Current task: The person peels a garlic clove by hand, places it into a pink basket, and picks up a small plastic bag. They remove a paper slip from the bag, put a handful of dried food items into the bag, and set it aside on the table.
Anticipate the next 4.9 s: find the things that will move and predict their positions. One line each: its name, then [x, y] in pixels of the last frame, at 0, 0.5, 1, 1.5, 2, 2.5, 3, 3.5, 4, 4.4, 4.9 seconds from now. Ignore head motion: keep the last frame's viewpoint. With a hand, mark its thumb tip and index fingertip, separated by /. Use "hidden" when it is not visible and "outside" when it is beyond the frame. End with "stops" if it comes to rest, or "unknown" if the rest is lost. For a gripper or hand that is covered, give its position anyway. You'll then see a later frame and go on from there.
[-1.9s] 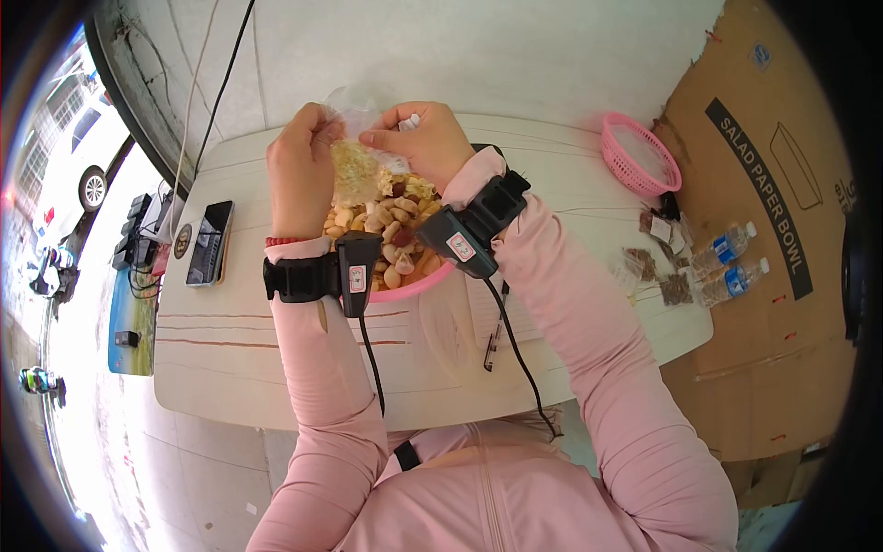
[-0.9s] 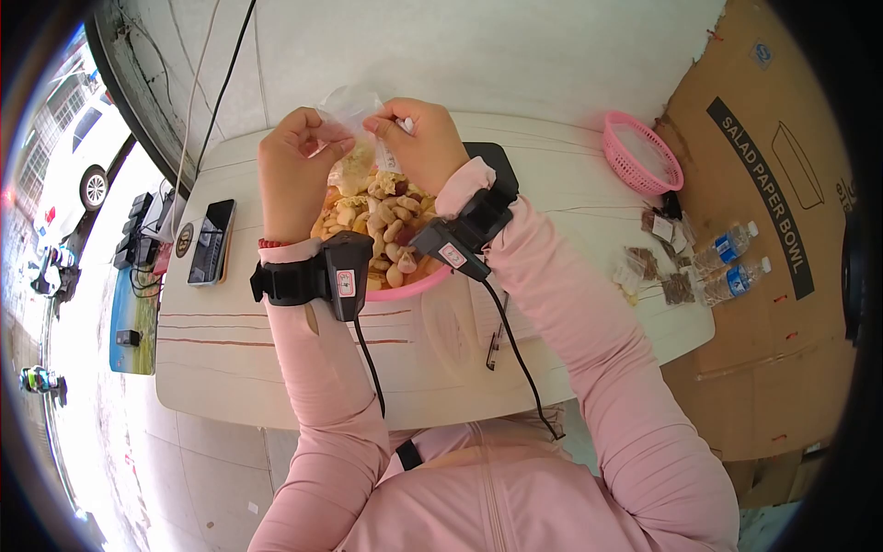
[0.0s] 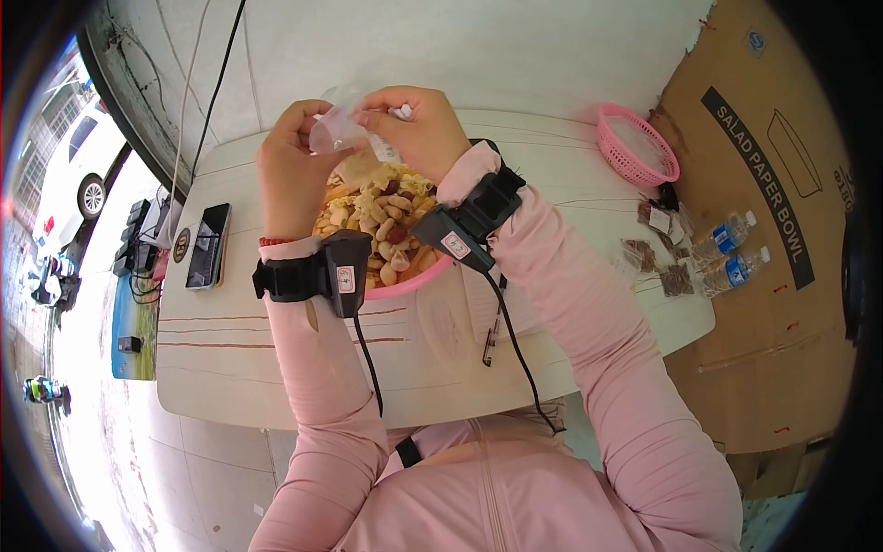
clear plastic bag for dried white fungus: [352, 135] [347, 139] [359, 135] [362, 138] [363, 133] [362, 135] [369, 136] [373, 132] [370, 133] [379, 130] [396, 150]
crumpled white paper slips: [403, 112] [403, 112] [412, 117] [411, 122] [424, 116] [410, 118] [419, 121] [432, 116] [431, 124] [438, 123] [462, 132]
left hand: [349, 140]/[331, 115] [321, 140]/[321, 107] [335, 129]/[324, 81] [338, 146]/[333, 109] [340, 134]/[336, 104] [351, 136]/[338, 120] [357, 131]/[352, 124] [361, 144]/[352, 133] [364, 148]/[356, 125] [367, 139]/[353, 126] [375, 116]/[369, 106]
right hand: [359, 119]/[359, 118] [357, 117]/[355, 116] [369, 133]/[376, 132] [374, 137]/[372, 133] [378, 128]/[384, 129] [363, 134]/[375, 136] [379, 122]/[393, 142] [388, 127]/[394, 135] [387, 127]/[385, 133] [394, 127]/[387, 128] [420, 141]/[408, 143]

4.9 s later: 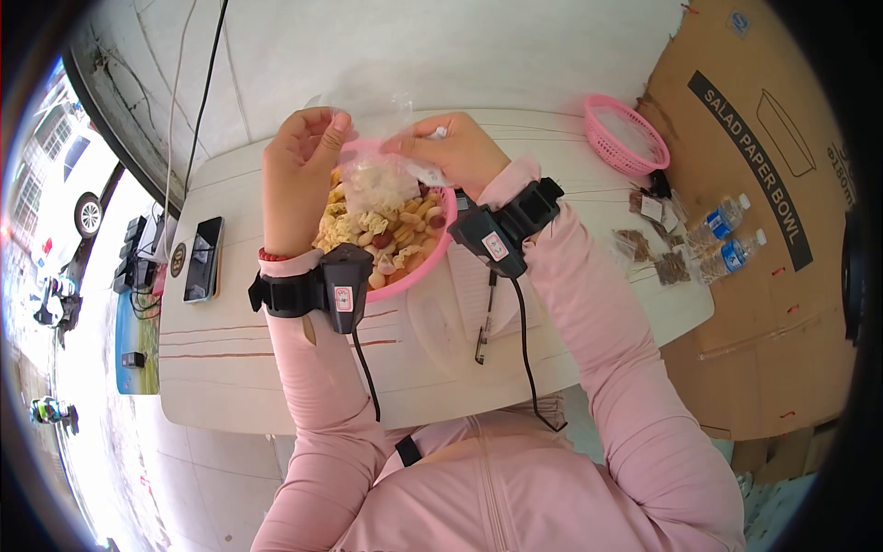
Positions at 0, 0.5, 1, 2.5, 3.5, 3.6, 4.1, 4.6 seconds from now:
clear plastic bag for dried white fungus: [373, 156] [369, 170] [389, 204] [629, 136] hidden hidden hidden hidden
small bag of light brown dried herbs: [631, 244] [631, 244] [631, 244] [631, 244] [644, 237] [666, 223] [666, 211] [666, 211]
crumpled white paper slips: [437, 134] [449, 157] [457, 189] [654, 138] [676, 225] [691, 216] [685, 246] [677, 275]
left hand: [349, 124]/[344, 115] [337, 109]/[335, 116] [382, 128]/[370, 122] [321, 118]/[313, 121] [369, 118]/[362, 132] [372, 119]/[366, 133] [380, 122]/[373, 136] [384, 119]/[376, 132]
right hand: [396, 146]/[386, 149] [403, 173]/[402, 178] [421, 200]/[431, 202] [643, 136]/[642, 139] [657, 236]/[666, 236] [676, 224]/[683, 223] [695, 212]/[703, 223] [666, 288]/[668, 285]

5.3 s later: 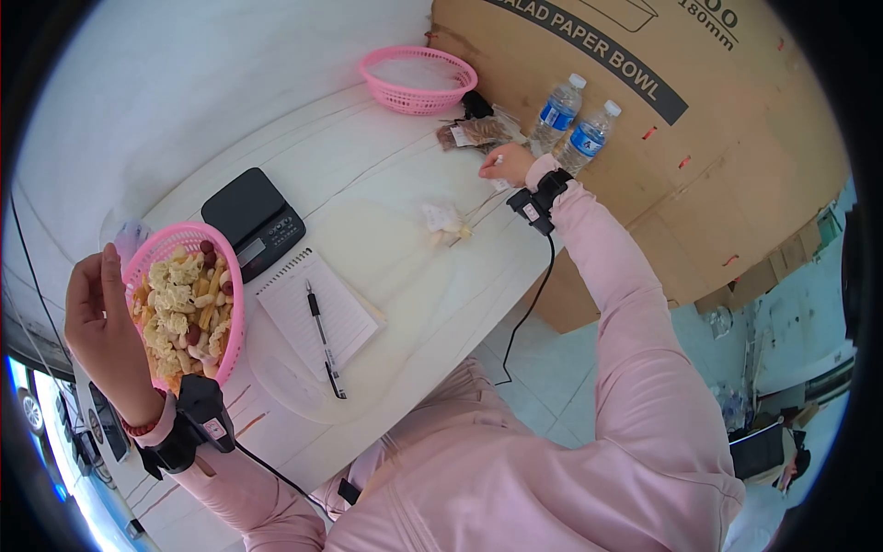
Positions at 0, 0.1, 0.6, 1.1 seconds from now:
small bag of pale dried pieces: [444, 222] [444, 222] [423, 201] [196, 267]
crumpled white paper slips: [498, 161] [485, 167] [440, 152] [237, 160]
left hand: [110, 256]/[115, 265] [109, 256]/[114, 267] [113, 256]/[118, 267] [151, 251]/[147, 238]
right hand: [479, 175]/[485, 174] [465, 186]/[475, 185] [411, 172]/[418, 175] [191, 204]/[192, 206]

